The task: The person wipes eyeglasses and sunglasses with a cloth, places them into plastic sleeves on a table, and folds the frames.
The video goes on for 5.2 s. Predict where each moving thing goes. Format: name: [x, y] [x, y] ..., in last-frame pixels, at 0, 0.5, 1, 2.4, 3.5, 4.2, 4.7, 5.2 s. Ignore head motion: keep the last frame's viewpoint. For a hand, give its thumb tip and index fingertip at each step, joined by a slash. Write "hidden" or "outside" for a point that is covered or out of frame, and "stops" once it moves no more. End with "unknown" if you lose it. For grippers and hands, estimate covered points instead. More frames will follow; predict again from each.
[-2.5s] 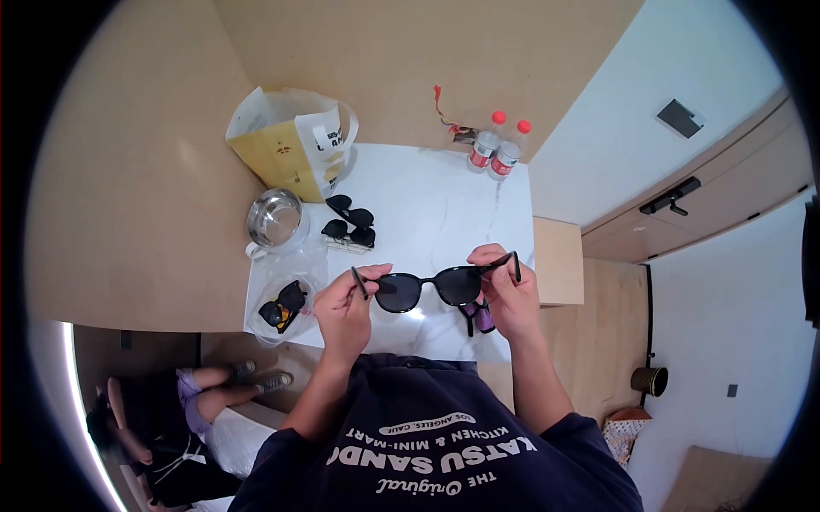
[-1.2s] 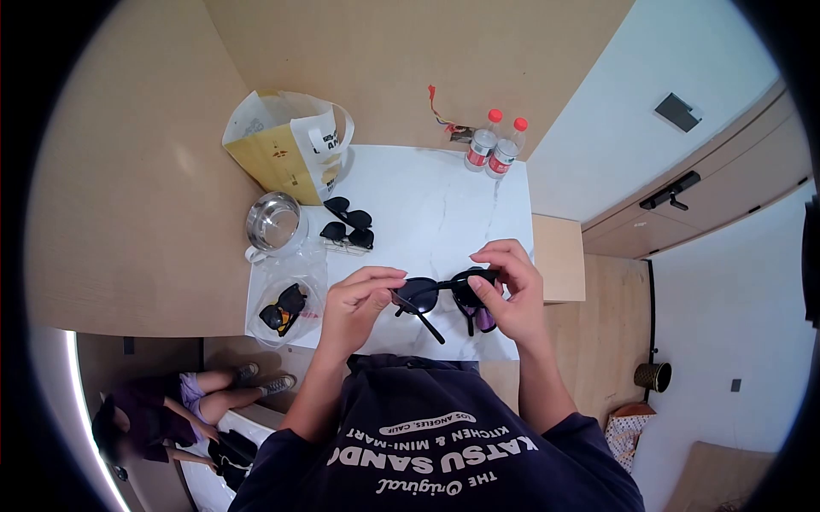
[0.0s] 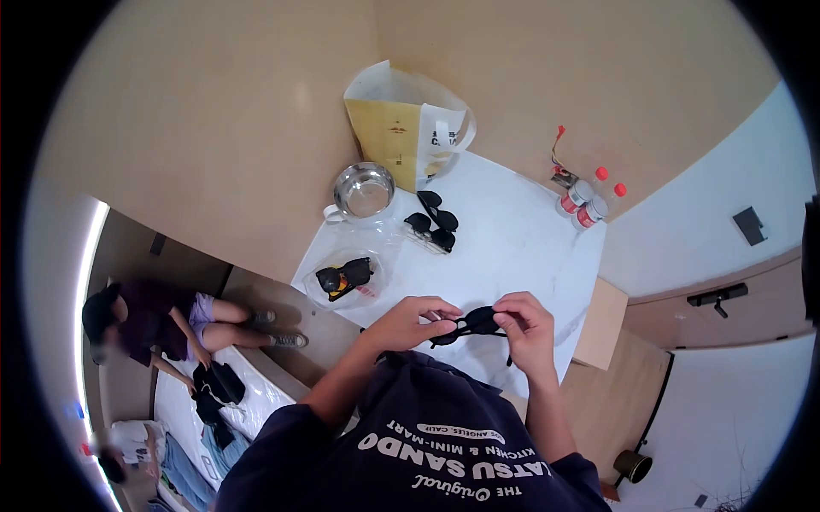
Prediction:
round black sunglasses: [466, 323] [414, 315] [350, 272] stops
wire-frame clear eyeglasses: [425, 242] [425, 242] [425, 242] [425, 242] hidden [446, 264] [458, 277] [479, 303]
square black sunglasses with gold-trimmed arms: [430, 230] [430, 230] [430, 230] [430, 230] [441, 238] [446, 253] [457, 256] [457, 256]
left hand: [452, 326]/[461, 315] [406, 323]/[412, 329] [339, 289]/[336, 277] [313, 282]/[319, 255] [431, 261]/[433, 253] [440, 283]/[443, 271] [453, 284]/[449, 283] [471, 301]/[469, 308]
right hand: [498, 315]/[497, 309] [454, 321]/[454, 305] [410, 312]/[408, 302] [401, 292]/[394, 274] [483, 333]/[477, 331] [482, 330]/[476, 330] [487, 333]/[482, 333] [510, 317]/[509, 306]

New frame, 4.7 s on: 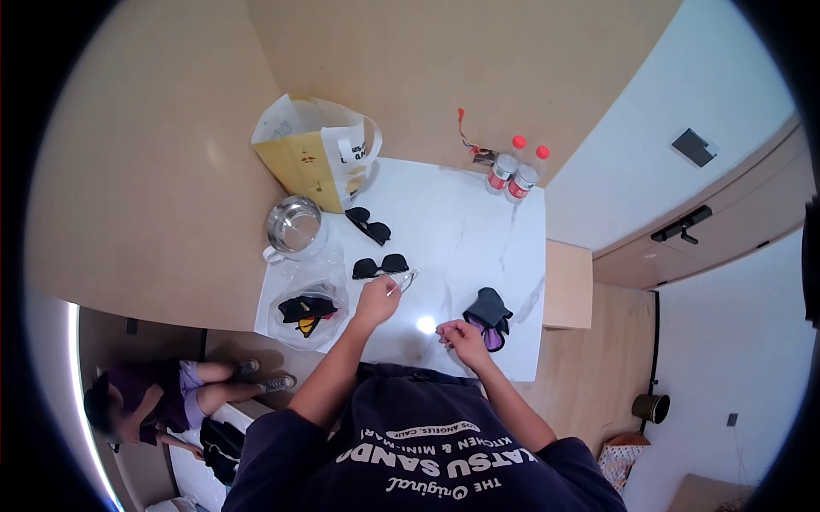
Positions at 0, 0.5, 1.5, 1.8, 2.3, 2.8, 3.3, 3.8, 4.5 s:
wire-frame clear eyeglasses: [400, 283] [418, 304] [434, 301] [435, 300] [439, 296] [409, 281] [402, 278] [410, 282] [411, 285]
gray cloth bunched with purple-lens sunglasses: [487, 316] [487, 316] [487, 316] [487, 316] [487, 316] [481, 312] [464, 324] [439, 303] [436, 295]
left hand: [397, 291]/[394, 290] [411, 304]/[412, 311] [407, 311]/[408, 306] [408, 312]/[408, 308] [401, 283]/[402, 283] [368, 272]/[370, 268] [362, 273]/[365, 268] [367, 286]/[369, 289] [369, 286]/[374, 286]
right hand: [445, 328]/[440, 330] [452, 309]/[448, 299] [459, 310]/[460, 306] [462, 306]/[462, 303] [480, 286]/[477, 285] [476, 319]/[498, 294] [461, 325]/[458, 314] [443, 314]/[445, 277] [441, 308]/[442, 275]

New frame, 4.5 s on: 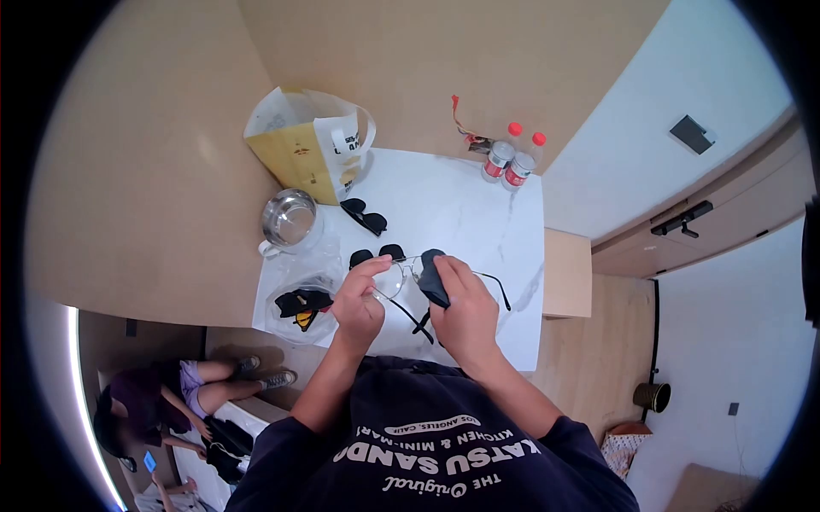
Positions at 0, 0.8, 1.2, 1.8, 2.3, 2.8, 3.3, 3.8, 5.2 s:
wire-frame clear eyeglasses: [407, 274] [408, 270] [403, 269] [401, 271] [411, 272] [425, 278] [420, 276] [413, 274] [418, 255]
gray cloth bunched with purple-lens sunglasses: [433, 284] [483, 276] [447, 281] [443, 292] [421, 330] [422, 324] [413, 319] [407, 323] [484, 322]
left hand: [364, 276]/[369, 276] [364, 276]/[363, 273] [357, 274]/[361, 273] [357, 274]/[357, 275] [360, 272]/[363, 276] [388, 278]/[386, 281] [388, 274]/[381, 276] [371, 271]/[371, 276] [368, 248]/[378, 253]
right hand: [438, 298]/[439, 263] [443, 298]/[444, 263] [443, 298]/[443, 263] [440, 300]/[439, 261] [429, 324]/[427, 284] [425, 324]/[410, 286] [420, 325]/[401, 286] [412, 322]/[399, 287] [461, 312]/[467, 283]

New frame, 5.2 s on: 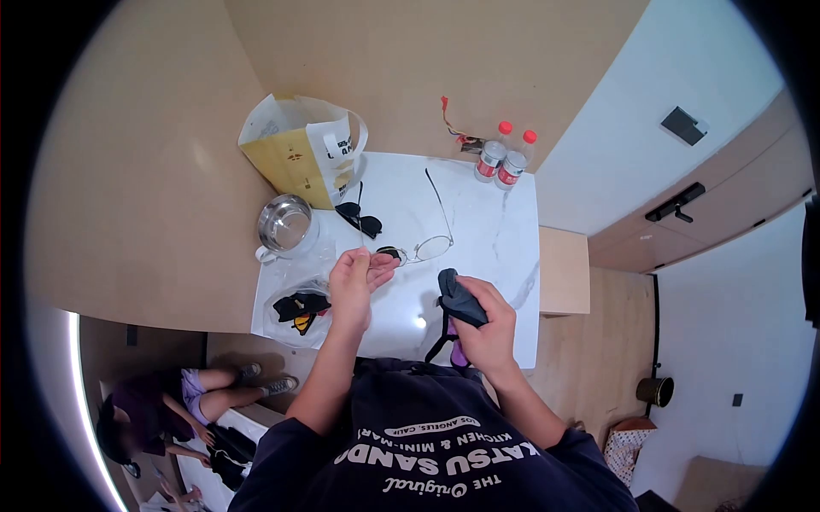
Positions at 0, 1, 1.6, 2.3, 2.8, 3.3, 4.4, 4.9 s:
wire-frame clear eyeglasses: [411, 255] [429, 253] [394, 254] [416, 249] [418, 249] [429, 255] [551, 372] [475, 275]
gray cloth bunched with purple-lens sunglasses: [459, 306] [405, 287] [410, 287] [397, 289] [413, 285] [434, 293] [573, 390] [500, 282]
left hand: [362, 249]/[372, 254] [381, 266]/[390, 272] [370, 261]/[382, 263] [371, 263]/[381, 270] [378, 264]/[383, 270] [381, 265]/[390, 270] [538, 352]/[532, 355] [440, 269]/[442, 273]
right hand: [455, 309]/[459, 280] [418, 300]/[408, 269] [421, 302]/[406, 268] [412, 302]/[401, 272] [423, 300]/[414, 270] [440, 309]/[437, 277] [552, 397]/[586, 385] [496, 298]/[512, 267]

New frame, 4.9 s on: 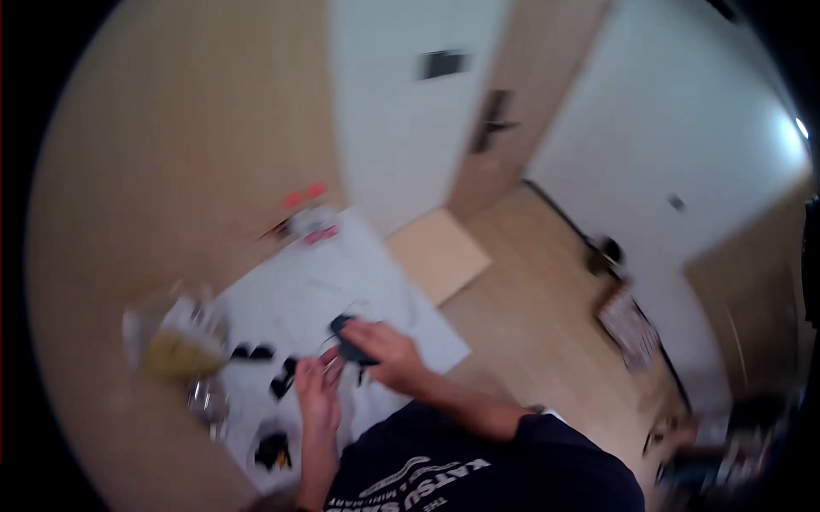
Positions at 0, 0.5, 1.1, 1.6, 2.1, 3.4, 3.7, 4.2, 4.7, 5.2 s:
wire-frame clear eyeglasses: [336, 348] [294, 393] [331, 383] [327, 390] [329, 392] [351, 389] [353, 392] [355, 384] [359, 385] [296, 448]
gray cloth bunched with purple-lens sunglasses: [352, 342] [315, 373] [355, 381] [353, 375] [346, 362] [380, 349] [376, 358] stops
left hand: [313, 361]/[318, 362] [283, 423]/[292, 422] [316, 418]/[322, 418] [311, 425]/[318, 425] [314, 425]/[320, 426] [317, 416]/[319, 420] [325, 417]/[325, 417] [335, 416]/[334, 414] [347, 412]/[343, 409] [292, 468]/[292, 466]
right hand: [363, 353]/[349, 327] [334, 382]/[304, 363] [371, 383]/[346, 366] [368, 378]/[343, 361] [360, 370]/[336, 352] [376, 352]/[363, 331] [371, 339]/[364, 355] [374, 350]/[373, 345] [377, 353]/[379, 347] [372, 349]/[372, 347]

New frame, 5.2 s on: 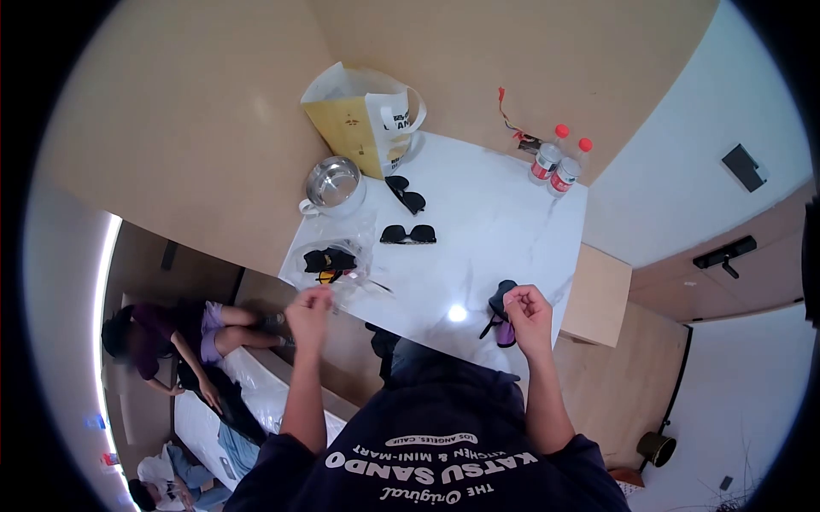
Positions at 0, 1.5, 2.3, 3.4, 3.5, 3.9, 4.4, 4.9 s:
wire-frame clear eyeglasses: [352, 285] [336, 254] stops
square black sunglasses with gold-trimmed arms: [407, 234] [410, 233] [455, 294] [460, 297] [462, 301] [463, 299] [449, 281] [432, 269]
left hand: [327, 293]/[329, 292] [408, 246]/[411, 232] [451, 302]/[448, 306] [421, 283]/[428, 278] [421, 285]/[428, 280] [421, 286]/[427, 280] [405, 279]/[408, 272] [388, 284]/[394, 279]
right hand: [506, 298]/[507, 297] [502, 320]/[515, 308] [481, 304]/[477, 290] [502, 291]/[503, 291] [504, 292]/[505, 292] [516, 289]/[514, 283] [491, 317]/[510, 287] [488, 314]/[509, 284]

